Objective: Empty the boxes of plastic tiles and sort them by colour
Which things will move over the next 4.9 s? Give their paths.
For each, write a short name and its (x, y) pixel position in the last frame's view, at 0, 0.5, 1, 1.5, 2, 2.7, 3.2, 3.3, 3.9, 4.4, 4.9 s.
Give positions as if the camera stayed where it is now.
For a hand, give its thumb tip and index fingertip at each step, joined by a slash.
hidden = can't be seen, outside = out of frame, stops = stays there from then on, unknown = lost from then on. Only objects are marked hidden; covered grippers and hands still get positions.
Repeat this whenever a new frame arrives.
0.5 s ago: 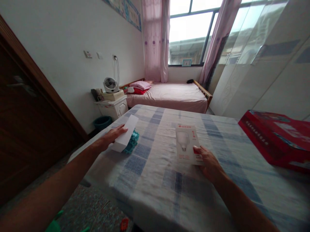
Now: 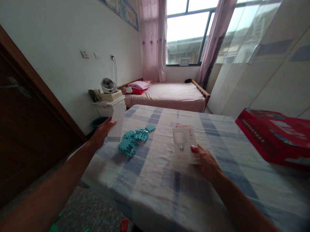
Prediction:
white box lid with light bulb picture: (185, 144) (183, 141) (182, 143) (164, 117) (162, 110) (159, 105) (154, 109) stops
small white box base: (117, 121) (143, 133) (172, 147) (163, 128) (159, 120) (155, 113) (153, 117) stops
right hand: (191, 146)/(189, 145) (191, 144)/(188, 142) (190, 146)/(189, 138) (197, 141)/(191, 140) (191, 144)/(186, 145) (188, 146)/(183, 146) (187, 147)/(182, 147) (187, 147)/(182, 146) (200, 144)/(198, 138) outside outside

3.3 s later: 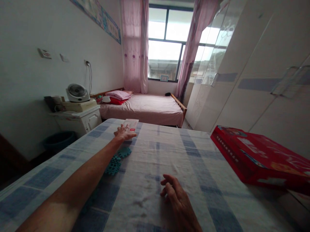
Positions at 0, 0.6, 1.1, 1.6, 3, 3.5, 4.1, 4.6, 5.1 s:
white box lid with printed label: (300, 208) (300, 208) outside outside (195, 157) (194, 159) (186, 162) (183, 163) (182, 165)
small white box base: hidden outside outside outside (91, 158) (93, 160) (95, 164) (94, 150) hidden
purple plastic tiles: hidden hidden hidden hidden (87, 168) (96, 174) (106, 181) (110, 181) (110, 181)
left hand: (137, 134)/(128, 125) (173, 162)/(168, 150) (188, 205)/(191, 192) (185, 203)/(188, 193) (79, 145)/(102, 146) unknown
right hand: (168, 181)/(163, 178) (183, 177)/(180, 167) outside outside (203, 180)/(193, 176) (201, 181)/(193, 177) (193, 187)/(186, 194) (190, 193)/(183, 190) (190, 189)/(183, 193)

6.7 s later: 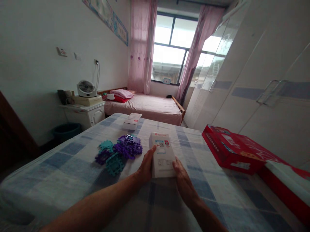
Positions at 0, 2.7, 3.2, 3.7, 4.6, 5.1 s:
white box lid with printed label: (163, 154) (149, 120) stops
small white box base: (163, 179) (148, 129) stops
white, teal and red shoebox lid: (291, 180) outside outside outside (239, 149) (239, 149)
red shoebox base: (286, 195) (286, 195) (286, 195) (286, 195) outside outside
left hand: (156, 146)/(165, 147) (160, 152)/(162, 154) (161, 153)/(162, 154) (162, 153)/(163, 154) (162, 152)/(163, 154) (171, 160)/(173, 165)
right hand: (176, 163)/(172, 153) outside outside outside outside unknown

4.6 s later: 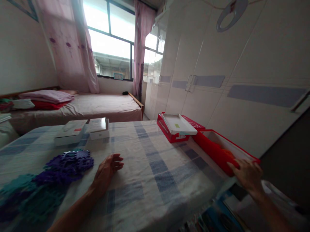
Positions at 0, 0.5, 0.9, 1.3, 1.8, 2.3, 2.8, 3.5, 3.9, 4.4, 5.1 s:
red shoebox base: (224, 151) (205, 163) (174, 181) (102, 154) (73, 154) (77, 153) (87, 143) (108, 146) (120, 143) (153, 146) (127, 124)
orange plastic tiles: (228, 153) (207, 159) (184, 164) (124, 141) (85, 160) (77, 165) (73, 169) (82, 171) stops
left hand: (116, 155)/(119, 156) (126, 159)/(130, 162) (125, 164)/(134, 162) (93, 181)/(98, 176) (82, 180)/(93, 166) (82, 180)/(97, 164) (86, 181)/(100, 164) (85, 182)/(112, 163) (104, 181)/(112, 174) (98, 158)/(105, 157) (123, 163)/(130, 161)

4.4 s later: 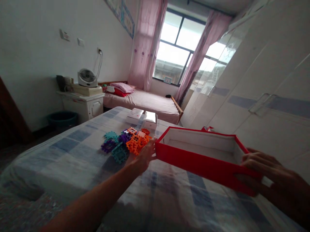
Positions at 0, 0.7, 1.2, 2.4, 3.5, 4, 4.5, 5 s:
white, teal and red shoebox lid: (229, 150) (229, 150) (229, 150) (182, 117) (168, 118) stops
red shoebox base: (203, 157) (174, 126) (172, 125) (171, 132) stops
red printed box with hinged lid: (207, 130) (207, 130) (207, 130) (207, 130) (207, 130) (237, 148) (235, 147) (234, 146)
left hand: (155, 143)/(158, 144) (168, 157)/(171, 158) (168, 156)/(170, 157) (168, 157)/(170, 159) (169, 157)/(169, 159) stops

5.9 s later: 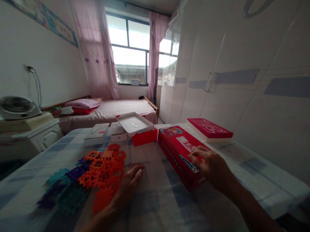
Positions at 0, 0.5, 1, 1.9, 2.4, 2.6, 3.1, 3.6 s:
red printed box with hinged lid: (184, 153) (187, 154) (186, 155) (184, 155) (190, 158) (190, 157) (191, 162) (203, 179)
lime green plastic tiles: hidden hidden hidden hidden (188, 157) (188, 157) (191, 161) (198, 177)
left hand: (142, 170)/(146, 170) (178, 184)/(190, 170) (185, 170)/(190, 163) (183, 173)/(187, 166) (183, 174)/(186, 166) (183, 175)/(186, 165) (187, 178)/(190, 164) (148, 174)/(144, 162)
right hand: (190, 154)/(190, 159) (182, 158)/(177, 150) (179, 148)/(173, 141) (177, 153)/(170, 141) (216, 116)/(207, 114) (231, 141)/(227, 139) (222, 159)/(217, 164) unknown

